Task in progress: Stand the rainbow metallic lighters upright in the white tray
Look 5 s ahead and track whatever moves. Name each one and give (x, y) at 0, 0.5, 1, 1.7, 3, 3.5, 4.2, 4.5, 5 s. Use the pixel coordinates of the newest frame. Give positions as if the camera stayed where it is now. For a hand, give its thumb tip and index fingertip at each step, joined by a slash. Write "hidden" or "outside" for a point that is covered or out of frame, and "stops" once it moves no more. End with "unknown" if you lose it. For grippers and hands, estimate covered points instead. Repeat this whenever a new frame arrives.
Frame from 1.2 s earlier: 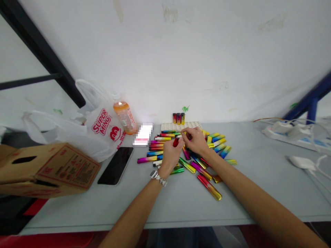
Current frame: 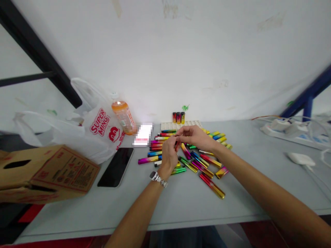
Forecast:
red-gold metallic lighter: (177, 141) (171, 117) (168, 123) hidden (170, 117) stops
right hand: (175, 139)/(175, 140) (172, 113)/(171, 112) (172, 115)/(170, 115) unknown

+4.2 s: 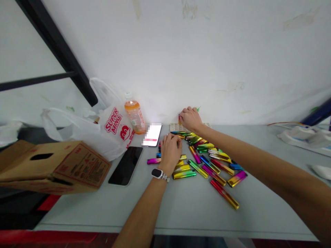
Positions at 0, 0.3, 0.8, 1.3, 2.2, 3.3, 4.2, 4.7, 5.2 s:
blue-gold metallic lighter: (177, 132) (177, 132) (177, 132) (177, 133) (183, 126) hidden (190, 145) (188, 145) (194, 140)
right hand: (181, 116)/(181, 118) (184, 115)/(182, 116) (185, 117)/(182, 116) (181, 134)/(179, 132) (187, 128)/(185, 125) (198, 142)/(199, 148) (196, 144)/(199, 151) (197, 144)/(199, 150) (191, 137)/(196, 147)

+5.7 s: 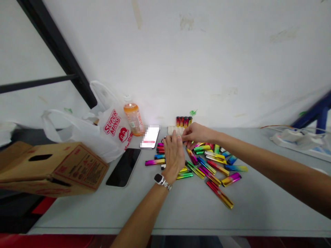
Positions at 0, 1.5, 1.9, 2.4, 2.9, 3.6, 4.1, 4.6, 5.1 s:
silver-gold metallic lighter: hidden hidden (176, 140) (181, 143) (189, 141) (195, 146) (195, 148) (197, 147) (196, 141)
left hand: (177, 139)/(178, 132) (176, 145)/(178, 143) (178, 142)/(179, 138) (189, 143)/(188, 140) (198, 145)/(193, 141) (193, 146)/(193, 139) (195, 148)/(195, 145) (195, 150)/(194, 153) (193, 149)/(193, 153)
right hand: (177, 142)/(183, 143) (173, 120)/(171, 118) (175, 121)/(174, 119) (185, 133)/(185, 139) (196, 139)/(197, 152) (197, 142)/(204, 153) (197, 142)/(203, 153) (199, 142)/(204, 151) (197, 138)/(194, 138)

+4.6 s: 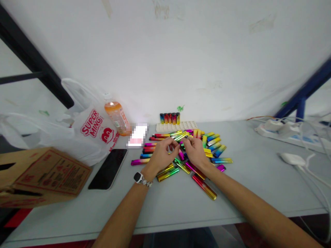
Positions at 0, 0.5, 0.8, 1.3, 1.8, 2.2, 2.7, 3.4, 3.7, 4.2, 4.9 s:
silver-gold metallic lighter: (183, 143) (181, 138) (171, 127) (158, 120) stops
red-gold metallic lighter: (162, 136) (162, 136) (162, 136) (162, 136) (162, 136) (162, 136) (162, 136) (160, 134) (168, 127) (186, 133) (185, 137)
left hand: (178, 147)/(177, 150) (176, 146)/(176, 150) (174, 146)/(173, 151) (172, 147)/(171, 152) (173, 148)/(171, 153) (173, 148)/(171, 154) (173, 148)/(171, 153) (172, 153)/(172, 156) (174, 151)/(171, 156) (175, 145)/(173, 151) (177, 146)/(175, 152)
right hand: (182, 138)/(187, 148) (179, 135)/(178, 135) (167, 127)/(167, 124) (156, 118)/(155, 117) (156, 117)/(154, 116) (154, 116)/(154, 116) (153, 117)/(155, 117) (158, 139)/(162, 134) (162, 130)/(166, 129) (182, 129)/(185, 138) (182, 132)/(186, 143)

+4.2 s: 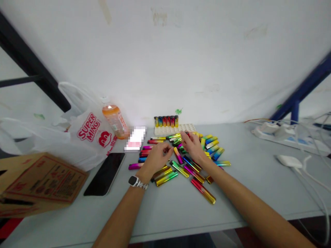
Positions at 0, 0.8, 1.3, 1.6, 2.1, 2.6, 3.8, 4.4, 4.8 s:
red-gold metallic lighter: (184, 136) (183, 140) (184, 139) (186, 129) (182, 120) stops
green-gold metallic lighter: hidden hidden hidden hidden hidden hidden (189, 128) (190, 139) (191, 139)
right hand: (181, 132)/(184, 141) (180, 135)/(184, 147) (181, 135)/(181, 140) (182, 129)/(182, 127) (181, 119)/(180, 118) (183, 121)/(180, 115) (186, 128)/(185, 129) (188, 139)/(189, 146) (187, 137)/(190, 147)

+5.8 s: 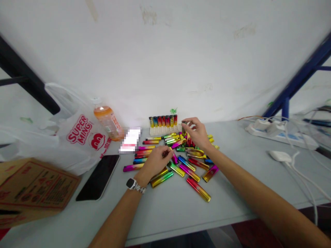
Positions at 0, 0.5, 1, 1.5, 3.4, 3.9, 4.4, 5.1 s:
green-gold metallic lighter: (185, 126) (182, 119) stops
magenta-gold metallic lighter: hidden hidden hidden hidden hidden hidden (185, 138) (184, 130)
right hand: (183, 124)/(182, 122) (183, 117)/(182, 115) (179, 116)/(178, 116) (180, 119)/(177, 114) unknown

